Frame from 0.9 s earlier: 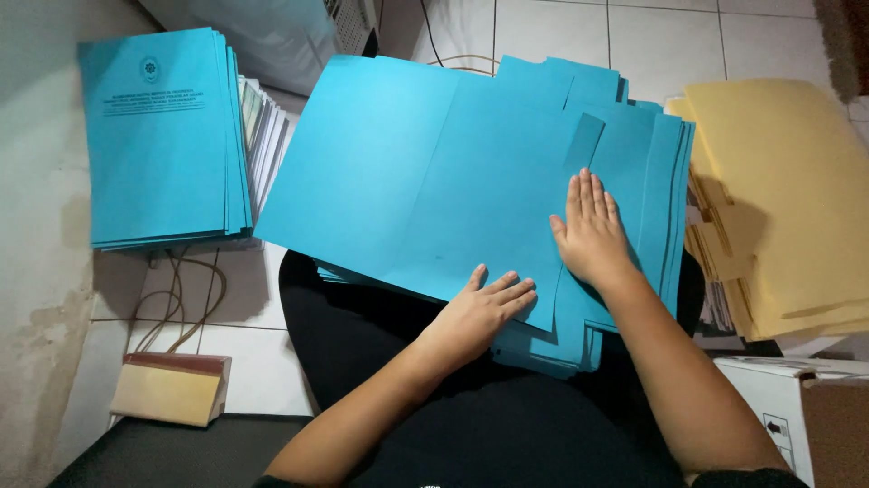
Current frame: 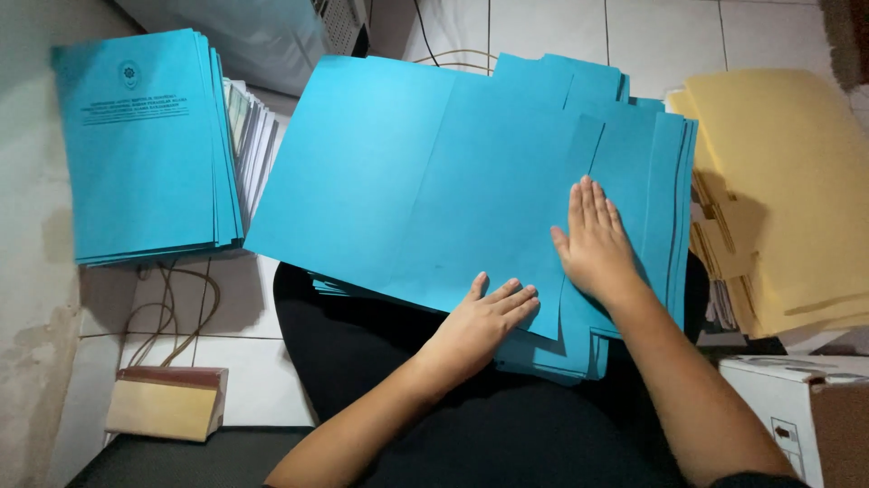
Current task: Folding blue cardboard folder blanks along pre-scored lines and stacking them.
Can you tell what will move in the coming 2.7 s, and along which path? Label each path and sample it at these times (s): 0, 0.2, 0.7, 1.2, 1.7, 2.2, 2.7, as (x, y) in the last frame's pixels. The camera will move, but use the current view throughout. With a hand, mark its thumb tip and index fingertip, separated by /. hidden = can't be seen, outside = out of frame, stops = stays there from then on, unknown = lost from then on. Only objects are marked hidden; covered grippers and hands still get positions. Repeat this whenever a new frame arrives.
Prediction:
blue cardboard folder blank: (428, 190) (428, 191) (426, 196) (465, 212) (548, 199) (501, 210) (504, 218)
left hand: (496, 321)/(537, 296) (497, 325)/(538, 300) (503, 332)/(538, 302) (494, 345)/(537, 344) (396, 199)/(386, 156) (436, 196)/(403, 160) (466, 187)/(433, 151)
right hand: (553, 230)/(576, 190) (544, 296)/(564, 252) (572, 162)/(600, 126) (672, 239)/(669, 214) (666, 199)/(686, 175) (573, 205)/(620, 177) (551, 195)/(582, 153)

